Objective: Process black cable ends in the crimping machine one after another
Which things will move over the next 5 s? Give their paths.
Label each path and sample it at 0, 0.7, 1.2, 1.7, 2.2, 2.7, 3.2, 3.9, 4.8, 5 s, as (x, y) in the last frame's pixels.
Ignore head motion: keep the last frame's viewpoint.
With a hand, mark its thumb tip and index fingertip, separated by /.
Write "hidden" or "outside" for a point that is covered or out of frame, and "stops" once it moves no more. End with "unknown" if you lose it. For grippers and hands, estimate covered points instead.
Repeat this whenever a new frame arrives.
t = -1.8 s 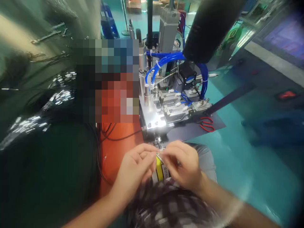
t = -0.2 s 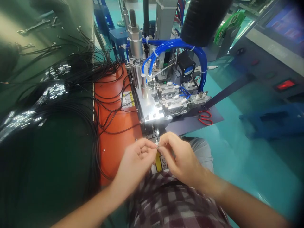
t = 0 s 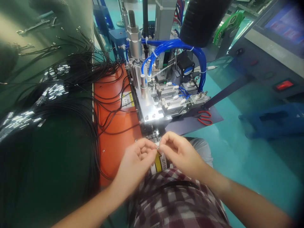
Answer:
black cable with stripped wire ends: (158, 148) (159, 147) (158, 148) (153, 145) (151, 143) (151, 143) (152, 144) (153, 144) (156, 145) (157, 144)
left hand: (159, 150)/(157, 150) (160, 148)/(157, 152) (159, 148)/(156, 151) (154, 144)/(152, 149) (152, 141)/(151, 146) (151, 141)/(150, 145) (152, 142)/(150, 146) (154, 145)/(152, 147) (156, 144)/(154, 147) (158, 145)/(156, 147)
right hand: (161, 146)/(163, 150) (165, 146)/(162, 147) (160, 146)/(162, 150) (159, 146)/(157, 145) (154, 143)/(155, 147) (152, 143)/(155, 147) (154, 144)/(156, 148) (154, 145)/(155, 144) (156, 143)/(161, 149) (157, 143)/(162, 149)

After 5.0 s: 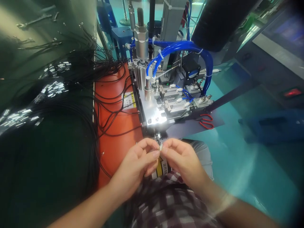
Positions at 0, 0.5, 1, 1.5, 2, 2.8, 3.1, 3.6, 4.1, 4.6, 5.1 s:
black cable with stripped wire ends: (160, 149) (161, 154) (159, 150) (153, 147) (155, 147) (156, 148) (155, 148) (157, 149) (157, 150) (158, 139) (159, 136)
left hand: (161, 150)/(159, 152) (163, 154)/(159, 158) (159, 150)/(156, 157) (154, 144)/(149, 151) (157, 145)/(151, 154) (158, 147)/(152, 155) (158, 147)/(152, 156) (159, 146)/(153, 155) (161, 150)/(155, 158) (149, 142)/(155, 143) (147, 142)/(157, 136)
right hand: (160, 148)/(165, 154) (161, 153)/(167, 162) (160, 151)/(164, 158) (155, 147)/(157, 152) (160, 148)/(161, 153) (158, 145)/(161, 152) (158, 145)/(158, 150) (164, 141)/(162, 152) (159, 149)/(164, 160) (163, 134)/(168, 142) (161, 132)/(165, 139)

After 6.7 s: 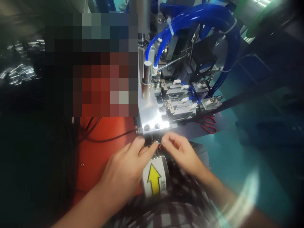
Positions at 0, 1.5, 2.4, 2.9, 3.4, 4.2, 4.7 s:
left hand: (144, 153)/(156, 143) (143, 156)/(156, 143) (142, 155)/(156, 143) stops

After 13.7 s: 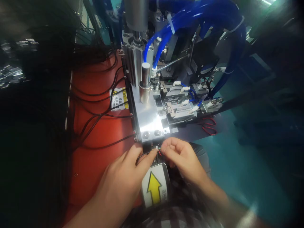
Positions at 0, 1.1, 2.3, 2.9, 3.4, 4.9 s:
right hand: (159, 147)/(163, 153) (164, 145)/(165, 155) (161, 145)/(162, 149) (160, 142)/(161, 147) (159, 144)/(165, 154) (160, 144)/(163, 150)

